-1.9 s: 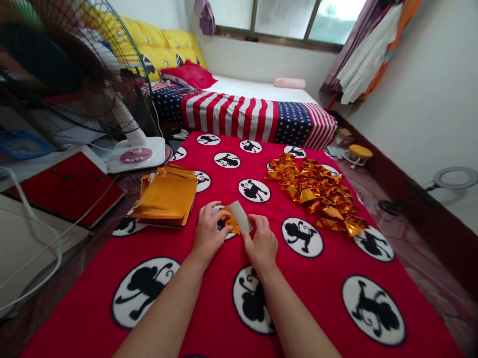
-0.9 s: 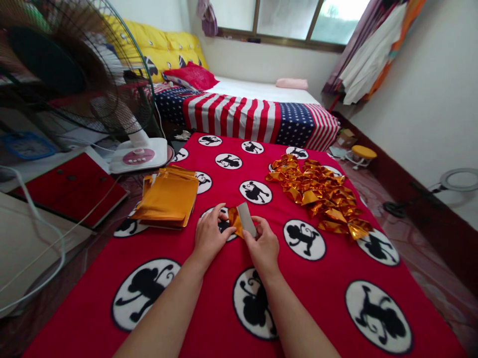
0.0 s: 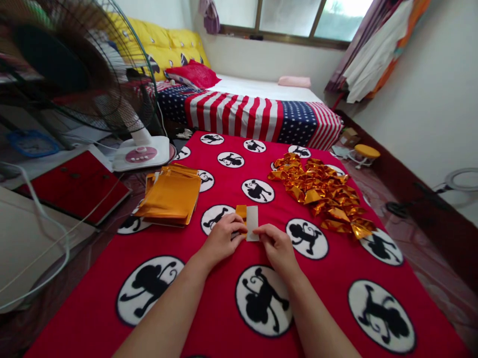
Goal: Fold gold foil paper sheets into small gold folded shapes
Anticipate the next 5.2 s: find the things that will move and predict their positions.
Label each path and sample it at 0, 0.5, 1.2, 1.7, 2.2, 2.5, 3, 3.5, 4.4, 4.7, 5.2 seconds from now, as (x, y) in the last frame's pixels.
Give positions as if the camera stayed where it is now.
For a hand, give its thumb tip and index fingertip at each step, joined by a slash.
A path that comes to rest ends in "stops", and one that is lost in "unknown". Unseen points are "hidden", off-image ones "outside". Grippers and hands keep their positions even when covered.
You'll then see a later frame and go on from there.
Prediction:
right hand: (264, 235)/(253, 234) (257, 234)/(251, 237) (252, 237)/(250, 239) (251, 236)/(252, 240) (252, 235)/(253, 238) (252, 235)/(253, 236) (263, 238)/(257, 237) (250, 250)/(242, 250) (258, 247)/(247, 245) (259, 248)/(247, 244) (256, 206)/(260, 202)

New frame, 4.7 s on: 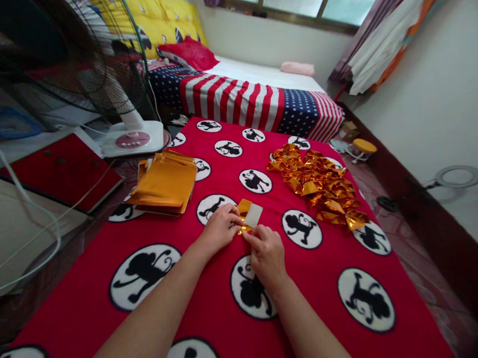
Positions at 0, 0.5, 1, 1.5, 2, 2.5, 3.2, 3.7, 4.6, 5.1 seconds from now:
folded gold foil sheet with white backing: (249, 216) (246, 215) (245, 219) (247, 224) (248, 240) (234, 230) (237, 226) (236, 221) stops
left hand: (239, 225)/(244, 227) (245, 231)/(243, 228) (237, 227)/(237, 220) (236, 229)/(237, 215) (238, 225)/(235, 225) (234, 209)/(238, 210) (232, 227)/(242, 231) (233, 234)/(239, 233) (232, 240)/(238, 232) (232, 244)/(237, 231)
right hand: (255, 238)/(243, 234) (253, 197)/(257, 193) (249, 206)/(246, 199) (251, 210)/(248, 210) (265, 239)/(262, 236) (244, 238)/(238, 237) (244, 239)/(237, 237) (240, 233)/(237, 231) stops

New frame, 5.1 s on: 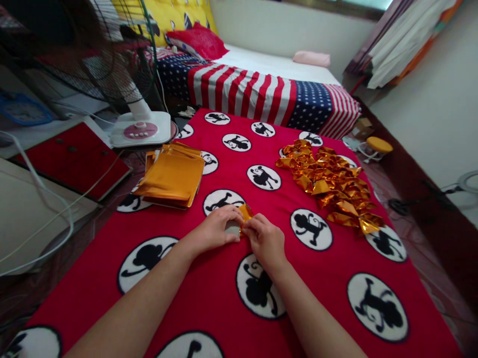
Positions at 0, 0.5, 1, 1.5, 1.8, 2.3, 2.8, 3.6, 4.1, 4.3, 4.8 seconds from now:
left hand: (239, 240)/(244, 228) (238, 240)/(243, 227) (240, 235)/(245, 227) (242, 230)/(245, 227) (241, 230)/(246, 229) (239, 226)/(246, 229) (240, 225)/(244, 228) (224, 212)/(236, 214) (230, 224)/(237, 228) (233, 229)/(236, 234) (236, 240)/(238, 241)
right hand: (245, 228)/(243, 230) (247, 229)/(245, 230) (247, 229)/(247, 227) (248, 229)/(247, 228) (254, 228)/(252, 228) (252, 234)/(243, 234) (239, 259)/(229, 254) (242, 252)/(233, 244) (246, 251)/(237, 243) (247, 250)/(241, 239) (247, 245)/(243, 239)

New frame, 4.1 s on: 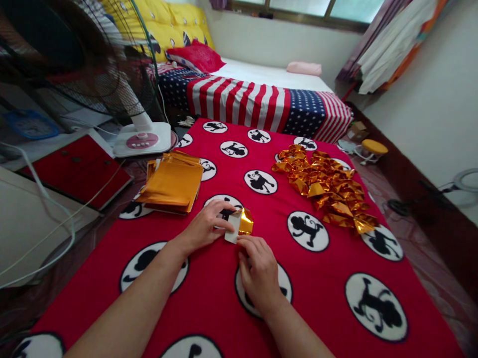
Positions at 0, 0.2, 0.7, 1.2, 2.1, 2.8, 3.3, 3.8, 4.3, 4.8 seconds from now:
left hand: (229, 227)/(235, 232) (232, 233)/(234, 238) (235, 244)/(237, 244) (234, 236)/(232, 241) (233, 236)/(232, 240) (232, 235)/(232, 239) (233, 235)/(231, 239) (235, 235)/(240, 238) (236, 245)/(242, 241) (236, 246)/(241, 240)
right hand: (244, 254)/(235, 246) (245, 252)/(238, 242) (245, 248)/(241, 242) (248, 242)/(240, 241) (247, 242)/(241, 242) (247, 242)/(240, 242) (243, 242)/(242, 243) (248, 249)/(240, 243) stops

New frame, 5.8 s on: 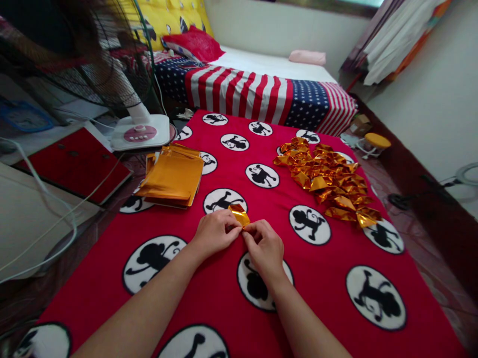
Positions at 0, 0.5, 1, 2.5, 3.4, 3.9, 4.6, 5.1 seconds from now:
left hand: (239, 227)/(238, 233) (239, 226)/(241, 230) (239, 225)/(240, 229) (237, 233)/(243, 233) (227, 216)/(232, 218) (219, 211)/(230, 216) (231, 222)/(237, 223) (232, 227)/(239, 223)
right hand: (246, 231)/(246, 233) (247, 228)/(246, 233) (248, 229)/(246, 229) (253, 237)/(244, 234) (246, 236)/(242, 234) (253, 226)/(249, 228) (255, 223)/(248, 226) (256, 220)/(251, 224)

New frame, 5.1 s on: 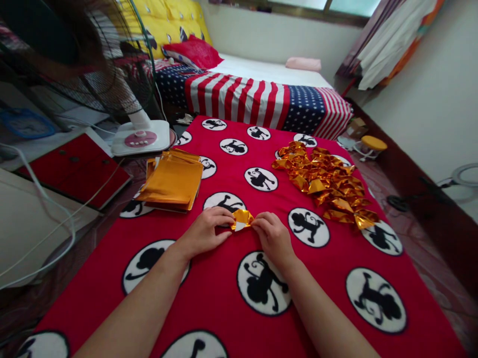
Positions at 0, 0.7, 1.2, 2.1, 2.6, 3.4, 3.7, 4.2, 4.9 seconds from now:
left hand: (232, 231)/(238, 226) (235, 215)/(235, 220) (237, 214)/(232, 220) (237, 214)/(231, 220) (238, 213)/(232, 218) (239, 212)/(233, 215) stops

